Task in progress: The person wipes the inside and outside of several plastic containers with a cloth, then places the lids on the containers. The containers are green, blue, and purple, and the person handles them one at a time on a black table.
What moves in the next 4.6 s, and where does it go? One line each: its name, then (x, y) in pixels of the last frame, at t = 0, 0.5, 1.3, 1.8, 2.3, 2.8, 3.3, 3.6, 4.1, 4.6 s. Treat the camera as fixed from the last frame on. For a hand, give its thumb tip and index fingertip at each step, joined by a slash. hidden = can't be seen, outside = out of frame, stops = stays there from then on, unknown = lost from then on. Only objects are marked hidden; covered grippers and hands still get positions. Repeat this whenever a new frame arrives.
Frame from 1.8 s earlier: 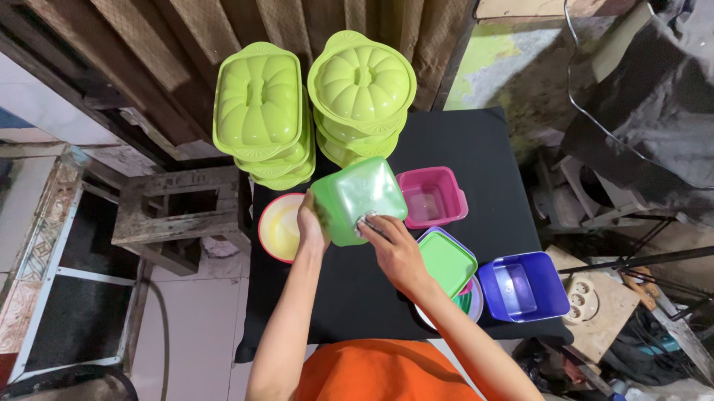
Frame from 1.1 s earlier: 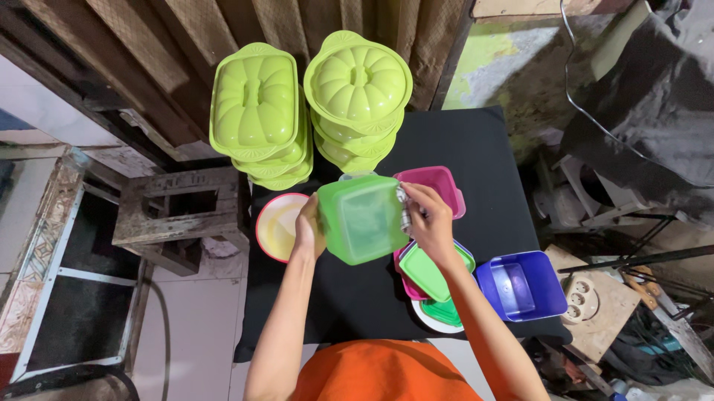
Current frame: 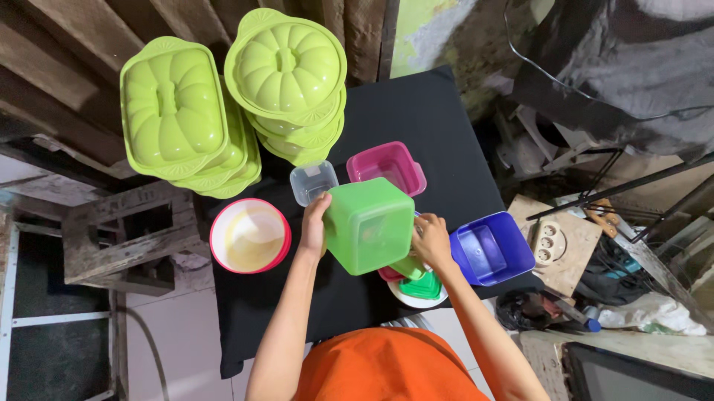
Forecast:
translucent green square container: (369, 225) (378, 212) (347, 198) (316, 228) (310, 250) (324, 263) (327, 252) (322, 249) (318, 255) (318, 255)
light green square lid: (409, 266) (409, 266) (409, 266) (409, 266) (409, 266) (409, 266) (409, 266) (409, 266) (395, 237) (405, 234)
checkered cloth: (418, 228) (419, 251) (419, 251) (419, 251) (419, 251) (419, 251) (419, 251) (419, 251) (411, 229) (413, 233)
left hand: (327, 195)/(339, 197) (330, 179)/(342, 179) (299, 204)/(306, 183) (262, 227)/(268, 212) (273, 264)/(266, 240) (295, 277)/(287, 259) (299, 266)/(293, 249) (304, 264)/(290, 244) (379, 241)/(379, 220) (389, 234)/(379, 217)
right hand: (411, 226)/(411, 217) (412, 187)/(389, 191) (392, 182)/(390, 169) (354, 209)/(350, 184) (341, 226)/(335, 209) (351, 244)/(346, 231) (354, 236)/(349, 224) (354, 240)/(353, 221) (402, 240)/(419, 212) (408, 253)/(424, 219)

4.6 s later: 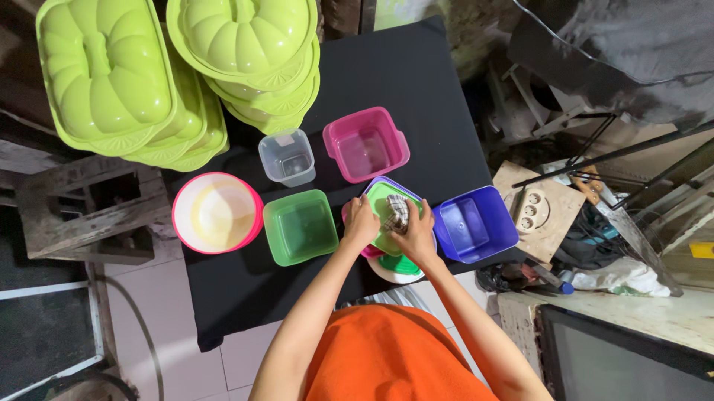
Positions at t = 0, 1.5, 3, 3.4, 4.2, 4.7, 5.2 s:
light green square lid: (388, 217) (331, 228) (301, 228) (288, 226) (289, 215) (301, 210) (318, 209)
checkered cloth: (397, 214) (328, 201) (286, 217) (290, 220) (284, 239) (318, 207) (336, 194)
left hand: (372, 214)/(362, 195) (299, 225)/(303, 212) (271, 229)/(276, 216) (260, 226)/(268, 210) (260, 217)/(267, 202) (270, 211)/(280, 196) (286, 207)/(296, 192)
right hand: (391, 236)/(409, 200) (339, 222)/(322, 203) (308, 234)/(283, 217) (309, 237)/(286, 218) (302, 255)/(280, 242) (337, 227)/(317, 205) (352, 214)/(335, 191)

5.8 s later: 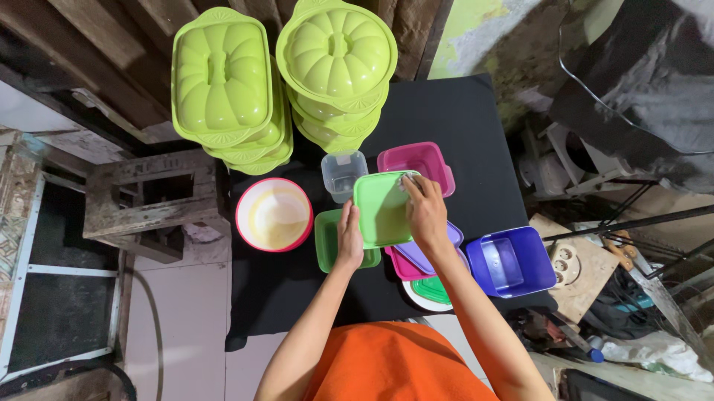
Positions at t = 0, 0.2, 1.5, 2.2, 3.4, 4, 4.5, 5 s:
light green square lid: (387, 208) (389, 209) (377, 194) (371, 194) (380, 200) (364, 191) (365, 190) (357, 179)
checkered cloth: (406, 182) (391, 185) (424, 212) (428, 184) (371, 172) (395, 174) (396, 174) (393, 193)
left hand: (353, 205)/(361, 193) (356, 207)/(363, 194) (341, 190)/(332, 172) (339, 201)/(342, 190) (349, 208)/(350, 190) (332, 201)/(332, 182) (332, 197)/(334, 178) (325, 190)/(330, 172)
right hand: (413, 201)/(404, 178) (400, 203)/(388, 182) (411, 216)/(409, 196) (428, 189)/(432, 165) (383, 200)/(365, 176) (406, 201)/(391, 175) (407, 200)/(393, 176) (401, 216)/(389, 196)

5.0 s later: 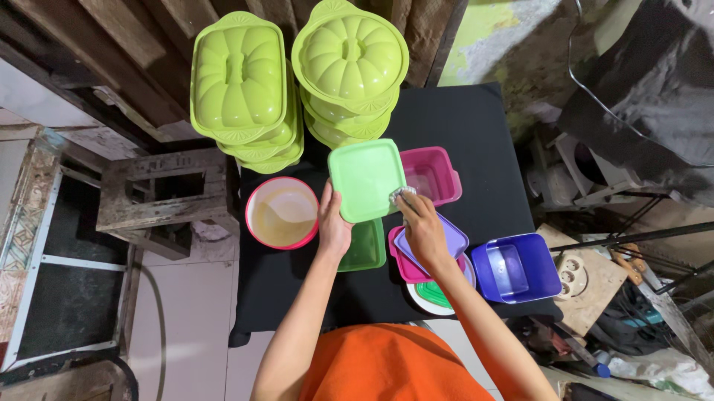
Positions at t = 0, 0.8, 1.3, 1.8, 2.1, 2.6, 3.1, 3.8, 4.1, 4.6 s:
light green square lid: (367, 180) (382, 192) (387, 194) (388, 192) (376, 186) (376, 179) (369, 179) (365, 178) (383, 203) (385, 203)
checkered cloth: (402, 195) (390, 188) (383, 181) (376, 175) (367, 201) (364, 207) (386, 204) (402, 202) (436, 202) (435, 218)
left hand: (335, 190)/(341, 173) (349, 202)/(352, 183) (355, 202)/(357, 186) (356, 199)/(357, 185) (343, 195)/(345, 180) (346, 193)/(347, 176) (339, 191)/(340, 173) (335, 188)/(339, 170) (345, 192)/(354, 179) (342, 188)/(359, 183)
right hand: (409, 218)/(398, 198) (398, 215)/(386, 190) (393, 207)/(379, 182) (386, 202)/(371, 179) (377, 224)/(362, 205) (374, 236)/(360, 214) (397, 231)/(384, 207) (409, 222)/(398, 204) (442, 205)/(435, 184) (427, 209)/(422, 204)

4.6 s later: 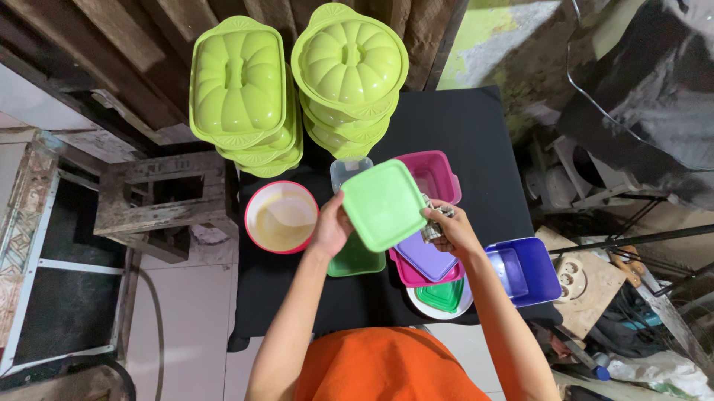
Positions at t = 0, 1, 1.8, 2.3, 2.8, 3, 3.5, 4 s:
light green square lid: (385, 205) (383, 217) (387, 217) (398, 206) (414, 214) (418, 218) (406, 219) (369, 233)
checkered cloth: (435, 221) (400, 179) (402, 180) (435, 209) (451, 236) (448, 245) (441, 256) (449, 252)
left hand: (342, 190)/(359, 185) (358, 208)/(365, 195) (363, 208)/(369, 194) (366, 198)/(373, 183) (383, 200)/(391, 189) (386, 202)/(393, 190) (373, 204)/(378, 191) (337, 226)/(336, 208)
right hand: (426, 211)/(422, 206) (409, 203)/(396, 180) (409, 203)/(396, 179) (448, 218)/(438, 197) (459, 240)/(459, 222) (454, 246)/(455, 227) (455, 234)/(450, 216) (397, 232)/(397, 212)

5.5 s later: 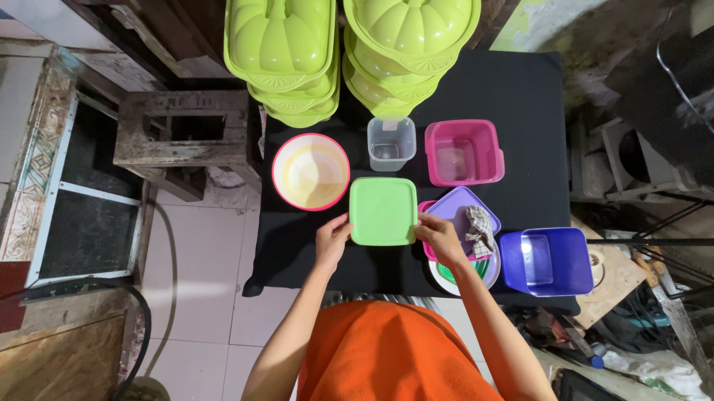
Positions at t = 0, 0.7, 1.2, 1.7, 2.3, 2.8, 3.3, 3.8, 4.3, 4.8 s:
light green square lid: (383, 212) (383, 210) (393, 222) (393, 223) (390, 223) (389, 225) (389, 223) stops
left hand: (352, 224)/(351, 213) (354, 226)/(350, 212) (364, 238)/(362, 222) (376, 193)/(377, 187) (372, 193)/(370, 186) (368, 198)/(366, 188) (367, 193)/(364, 190) (371, 194)/(369, 190) (393, 221)/(394, 198) (387, 253)/(394, 214)
right hand: (417, 227)/(411, 214) (415, 226)/(411, 215) (425, 237)/(421, 226) (416, 190)/(412, 188) (413, 189)/(410, 187) (407, 196)/(412, 189) (409, 193)/(412, 192) (414, 193)/(410, 194) (414, 194)/(411, 194) (409, 236)/(405, 215)

